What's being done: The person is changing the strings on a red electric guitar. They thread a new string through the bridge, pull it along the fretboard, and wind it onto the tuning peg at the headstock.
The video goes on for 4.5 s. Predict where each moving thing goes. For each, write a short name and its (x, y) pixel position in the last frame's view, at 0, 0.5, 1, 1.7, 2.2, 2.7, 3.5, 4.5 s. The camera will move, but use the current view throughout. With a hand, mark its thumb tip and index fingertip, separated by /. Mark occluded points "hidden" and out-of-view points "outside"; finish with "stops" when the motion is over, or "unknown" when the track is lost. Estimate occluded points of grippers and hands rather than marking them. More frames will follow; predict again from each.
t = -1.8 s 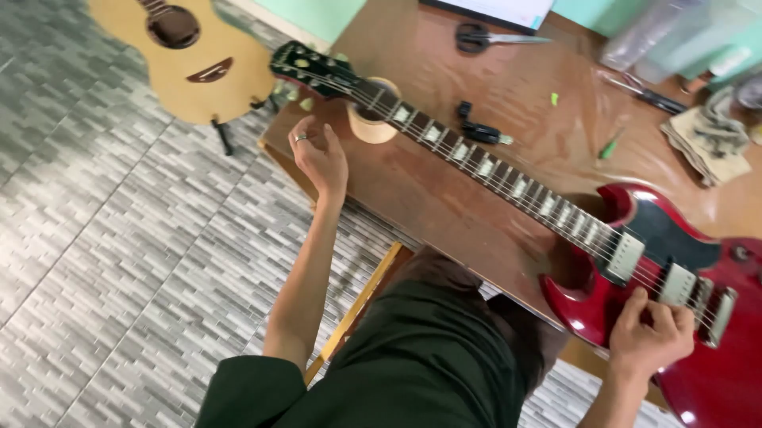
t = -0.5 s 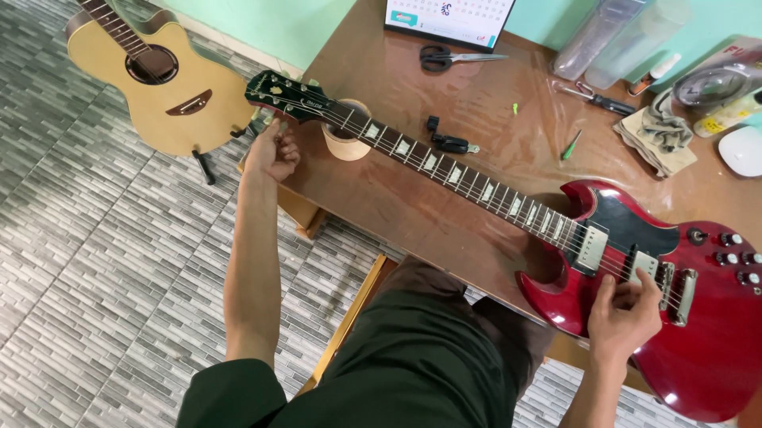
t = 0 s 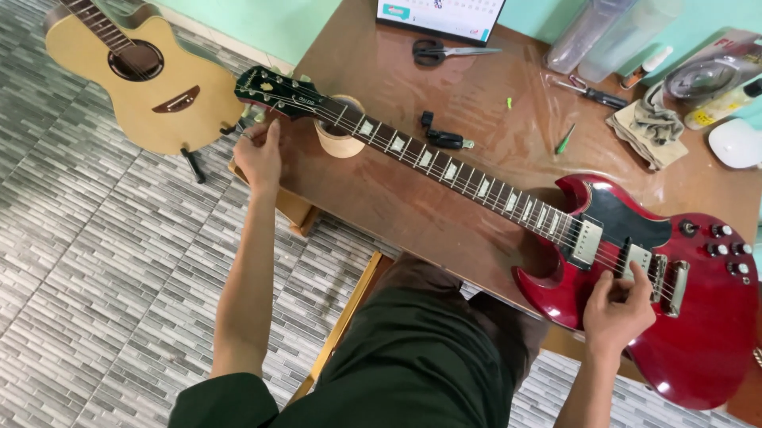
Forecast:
left hand: (274, 122)/(277, 128) (273, 119)/(274, 122) (273, 126)/(274, 126) (266, 117)/(274, 148) (267, 122)/(274, 125) (276, 126)/(276, 130) (262, 121)/(282, 134) (281, 116)/(278, 144)
right hand: (614, 273)/(631, 263) (611, 273)/(611, 266) (610, 270)/(612, 266) (616, 277)/(612, 282) stops

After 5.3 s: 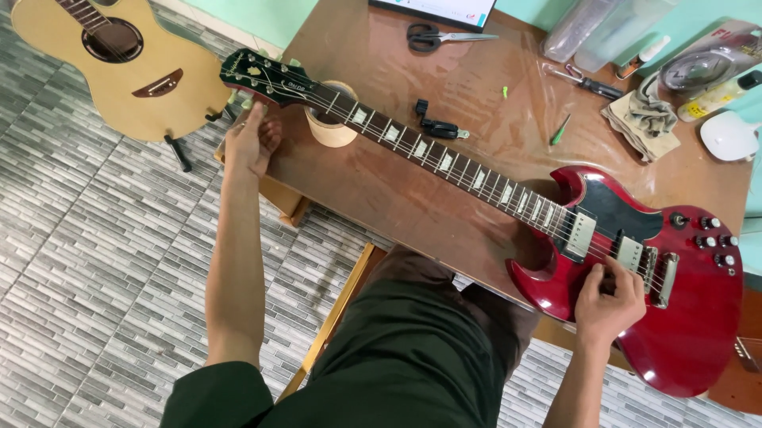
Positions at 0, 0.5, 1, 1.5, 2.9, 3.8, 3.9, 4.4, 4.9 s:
left hand: (261, 105)/(267, 112) (268, 111)/(273, 119) (263, 106)/(270, 108) (266, 100)/(256, 136) (265, 102)/(257, 139) (266, 110)/(269, 132) (269, 114)/(268, 113) (264, 101)/(272, 132) (261, 107)/(264, 119)

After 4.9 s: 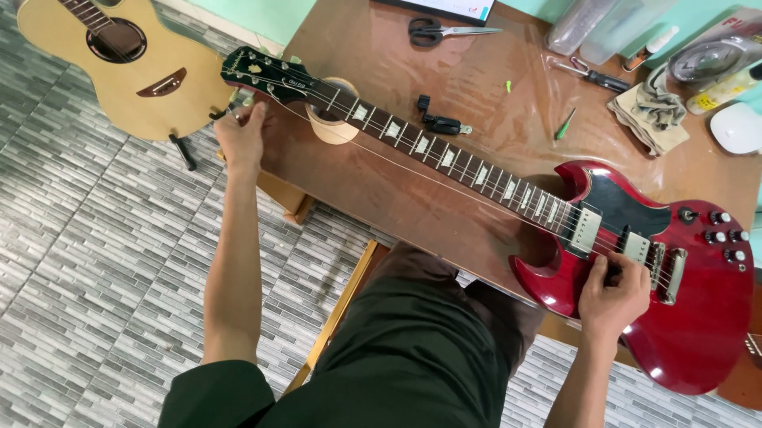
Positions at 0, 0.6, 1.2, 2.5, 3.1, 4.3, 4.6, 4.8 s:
pale green tuning peg: (246, 101) (246, 101) (246, 101) (246, 101) (246, 101) (191, 121) (241, 103) (246, 102)
thick metal guitar string: (444, 184) (447, 176) (452, 170) (450, 168) (430, 161) (432, 186) stops
left hand: (261, 105)/(265, 116) (263, 99)/(271, 100) (301, 96)/(299, 96) (297, 92)/(298, 95) (277, 117)/(260, 113) (205, 142)/(202, 135) (244, 101)/(244, 104) (250, 98)/(250, 106)
right hand: (605, 257)/(610, 259) (588, 240)/(594, 247) (512, 182)/(512, 178) (533, 220)/(523, 207) (525, 219)/(515, 207) (566, 230)/(564, 216) (593, 256)/(600, 240) (595, 260)/(602, 243)

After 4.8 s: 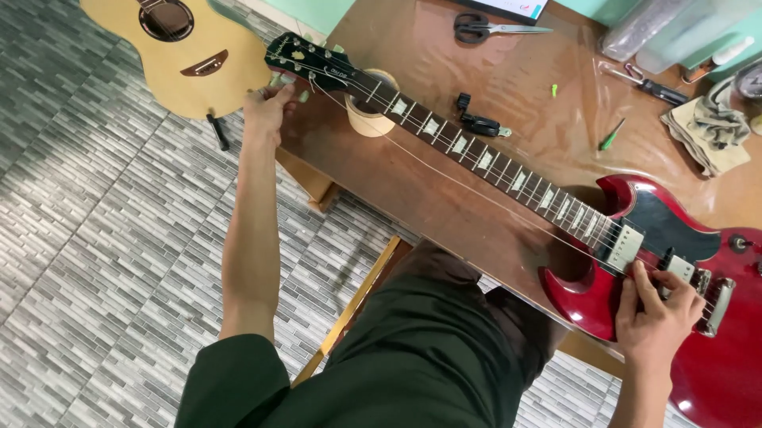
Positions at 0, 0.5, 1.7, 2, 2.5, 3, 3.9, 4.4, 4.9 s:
left hand: (291, 84)/(290, 91) (282, 97)/(280, 89) (295, 86)/(291, 107) (283, 76)/(297, 93) (291, 79)/(293, 91) (292, 102)/(298, 107) (291, 88)/(296, 84) (293, 87)/(293, 88) (300, 90)/(298, 88)

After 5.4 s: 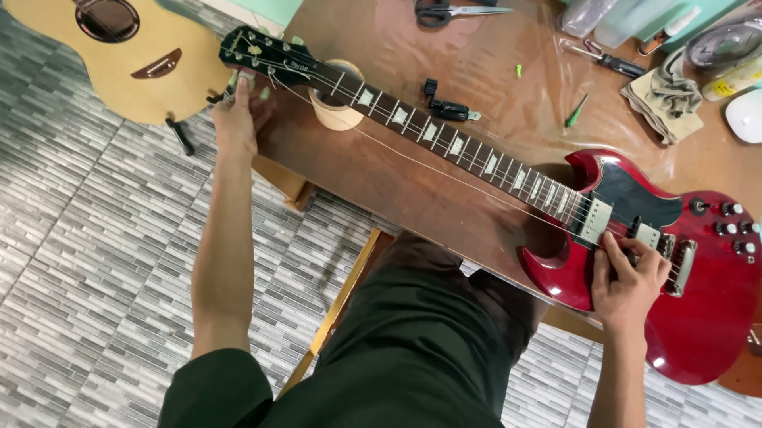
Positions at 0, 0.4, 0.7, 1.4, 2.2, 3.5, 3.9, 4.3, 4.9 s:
left hand: (245, 79)/(259, 85) (241, 77)/(259, 86) (248, 80)/(255, 89) (253, 87)/(253, 82) (256, 82)/(254, 92) (249, 91)/(252, 85) (254, 85)/(255, 89) (232, 74)/(257, 93) (259, 86)/(260, 94)

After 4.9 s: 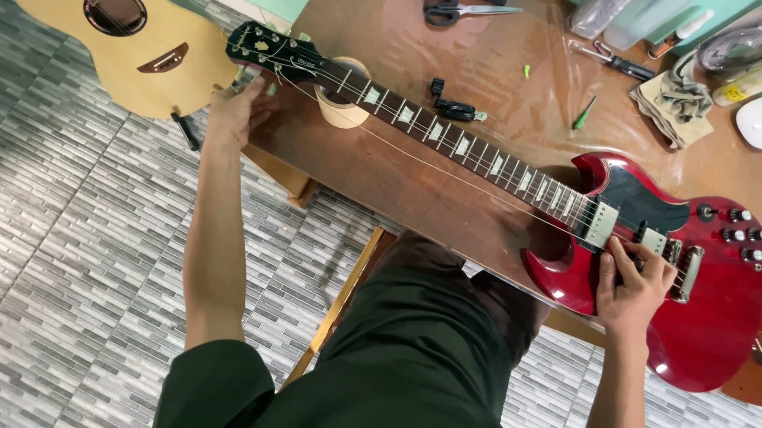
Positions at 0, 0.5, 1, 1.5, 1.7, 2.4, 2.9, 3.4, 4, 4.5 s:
left hand: (265, 80)/(267, 88) (256, 82)/(258, 84) (258, 82)/(261, 81) (242, 60)/(269, 86) (253, 65)/(261, 81) (261, 71)/(265, 80) (261, 76)/(269, 87) (249, 79)/(259, 77) (262, 84)/(258, 83) (257, 71)/(266, 79)

